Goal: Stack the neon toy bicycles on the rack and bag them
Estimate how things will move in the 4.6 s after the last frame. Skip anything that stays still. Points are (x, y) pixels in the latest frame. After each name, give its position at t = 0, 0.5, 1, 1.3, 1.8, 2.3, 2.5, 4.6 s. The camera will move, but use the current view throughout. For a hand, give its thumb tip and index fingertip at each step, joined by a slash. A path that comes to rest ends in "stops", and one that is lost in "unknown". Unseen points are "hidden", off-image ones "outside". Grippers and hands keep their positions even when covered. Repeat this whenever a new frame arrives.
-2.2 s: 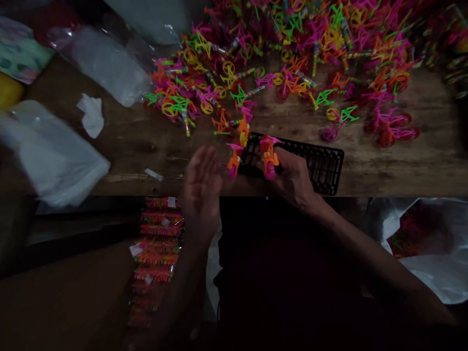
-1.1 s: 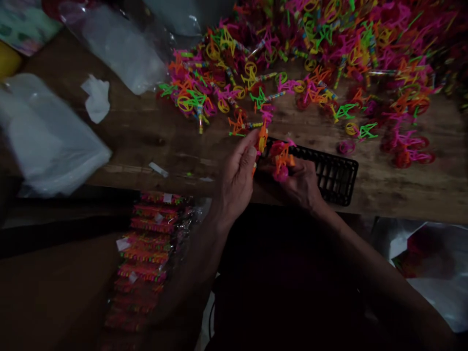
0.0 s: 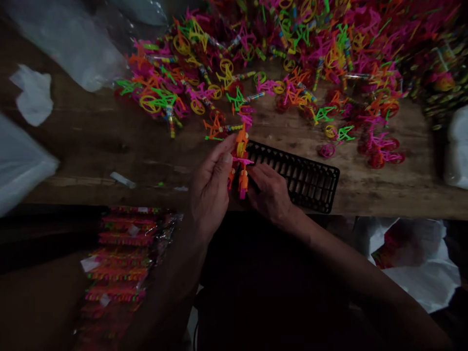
orange toy bicycle with pink wheels: (244, 178) (228, 173) (236, 162) (236, 166) (240, 169) (244, 172) (247, 163) (246, 177)
green toy bicycle with red wheels: (236, 99) (236, 99) (236, 99) (236, 99) (236, 99) (278, 140) (266, 137) (256, 138)
left hand: (230, 152)/(240, 135) (248, 159)/(233, 125) (241, 151)/(239, 136) (242, 152)/(233, 131) (243, 153)/(233, 106) (240, 140)/(232, 112) (236, 144)/(238, 123) (263, 116)/(253, 82)
right hand: (247, 180)/(236, 179) (242, 182)/(236, 185) (250, 184)/(241, 186) (289, 89)/(283, 95) (270, 97)/(267, 103) (272, 150)/(267, 151) (264, 147)/(255, 143) (308, 94)/(304, 99)

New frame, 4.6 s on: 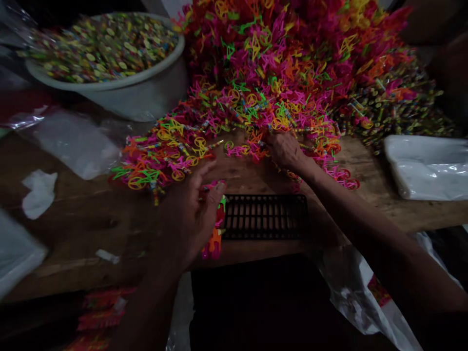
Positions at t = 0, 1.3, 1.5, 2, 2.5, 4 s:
green toy bicycle with red wheels: (222, 205) (220, 208) (220, 208) (218, 209) hidden (206, 207)
orange toy bicycle with red wheels: hidden (252, 228) (252, 231) (235, 238) (230, 238) (204, 237)
left hand: (223, 189)/(215, 163) (216, 210)/(209, 189) (214, 211)/(209, 190) (212, 213)/(212, 189) unknown
right hand: (271, 148)/(270, 150) (243, 237)/(246, 236) (237, 233)/(244, 237) (237, 236)/(236, 241) (233, 233)/(232, 236) (245, 193)/(247, 191)

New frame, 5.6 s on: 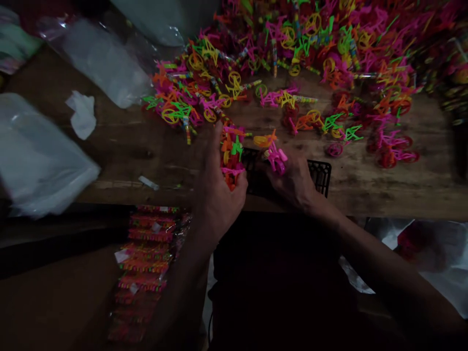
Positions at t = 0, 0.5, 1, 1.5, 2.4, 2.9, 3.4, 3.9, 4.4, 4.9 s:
orange toy bicycle with red wheels: (232, 177) (231, 179) (238, 187) stops
pink toy bicycle with orange handlebars: (275, 155) (262, 151) (251, 158) (244, 144) (243, 141) (237, 142) (238, 139) (244, 141) (246, 150) (243, 153)
yellow toy bicycle with red wheels: (287, 98) (287, 98) (287, 98) (287, 98) (287, 98) (287, 98) (285, 96) (287, 161) (260, 180) (249, 187)
left hand: (241, 171)/(224, 119) (239, 173)/(223, 121) (245, 169)/(227, 107) (241, 146)/(252, 105) (246, 146)/(245, 127) (241, 139)/(239, 126) (241, 135)/(244, 122) (252, 132)/(243, 106) (239, 137)/(242, 114) (247, 149)/(260, 133)
right hand: (263, 161)/(264, 165) (258, 156)/(254, 163) (255, 159)/(247, 159) (249, 159)/(244, 162) (244, 144)/(252, 138) (272, 121)/(268, 123) (305, 102)/(299, 106) (288, 167)/(283, 168) (259, 180)/(251, 179) (256, 187)/(243, 179)

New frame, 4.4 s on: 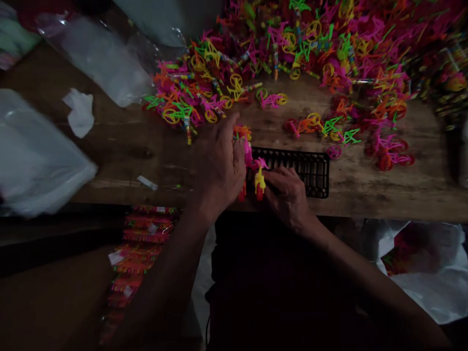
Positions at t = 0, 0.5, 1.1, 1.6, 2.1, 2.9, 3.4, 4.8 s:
orange toy bicycle with red wheels: (242, 192) (242, 192) (239, 181) (238, 181) (236, 182) hidden hidden (235, 185)
yellow toy bicycle with red wheels: (260, 180) (249, 187) (248, 183) (247, 180) (245, 181) (248, 187) stops
orange toy bicycle with yellow handlebars: (303, 125) (303, 125) (303, 125) (303, 125) (303, 125) (294, 126) (285, 147) (249, 145)
left hand: (241, 137)/(244, 115) (249, 150)/(261, 134) (250, 179)/(258, 168) (251, 181)/(257, 167) (243, 185)/(256, 167) (257, 163)/(257, 170) (256, 162)/(271, 136) (259, 144)/(268, 132)
right hand: (259, 181)/(251, 180) (256, 187)/(243, 180) (253, 186)/(247, 189) (303, 148)/(296, 155) (356, 85)/(349, 90) (299, 138)/(296, 145) (282, 154)/(279, 157) (254, 154)/(245, 155)

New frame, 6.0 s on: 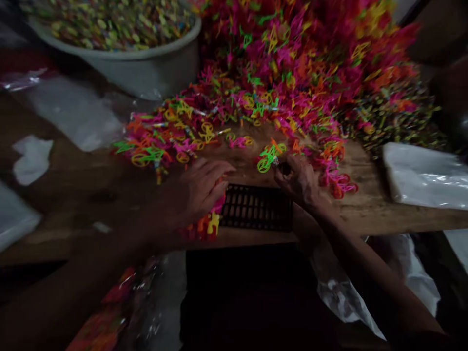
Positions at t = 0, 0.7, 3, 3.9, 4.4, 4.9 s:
green toy bicycle with yellow-green wheels: (269, 157) (231, 224) (222, 224) stops
yellow toy bicycle with pink handlebars: hidden hidden hidden (247, 184) (231, 190) (227, 188)
right hand: (277, 167)/(276, 169) (233, 223)/(228, 223) (306, 139)/(308, 145) (243, 186)/(230, 182) (237, 191)/(228, 191) (292, 142)/(287, 147)

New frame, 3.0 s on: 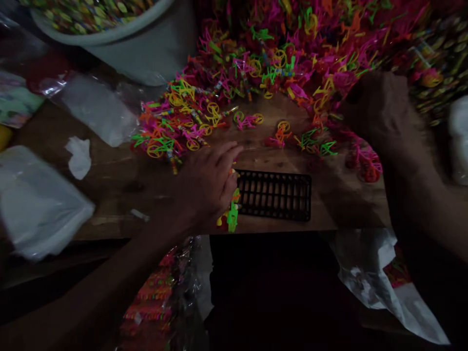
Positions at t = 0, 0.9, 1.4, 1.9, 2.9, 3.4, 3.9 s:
yellow toy bicycle with pink handlebars: hidden (253, 171) (236, 179) stops
left hand: (233, 174)/(243, 149) (223, 169)/(239, 149) (227, 165)/(241, 148) (236, 169)/(248, 158) (237, 168)/(245, 159) (238, 169)/(245, 160) (241, 167)/(247, 151)
right hand: (328, 108)/(330, 116) (251, 173)/(238, 170) (247, 178)/(238, 179) (308, 115)/(302, 122) (326, 123)/(322, 128) (274, 134)/(276, 143) (307, 142)/(312, 149)

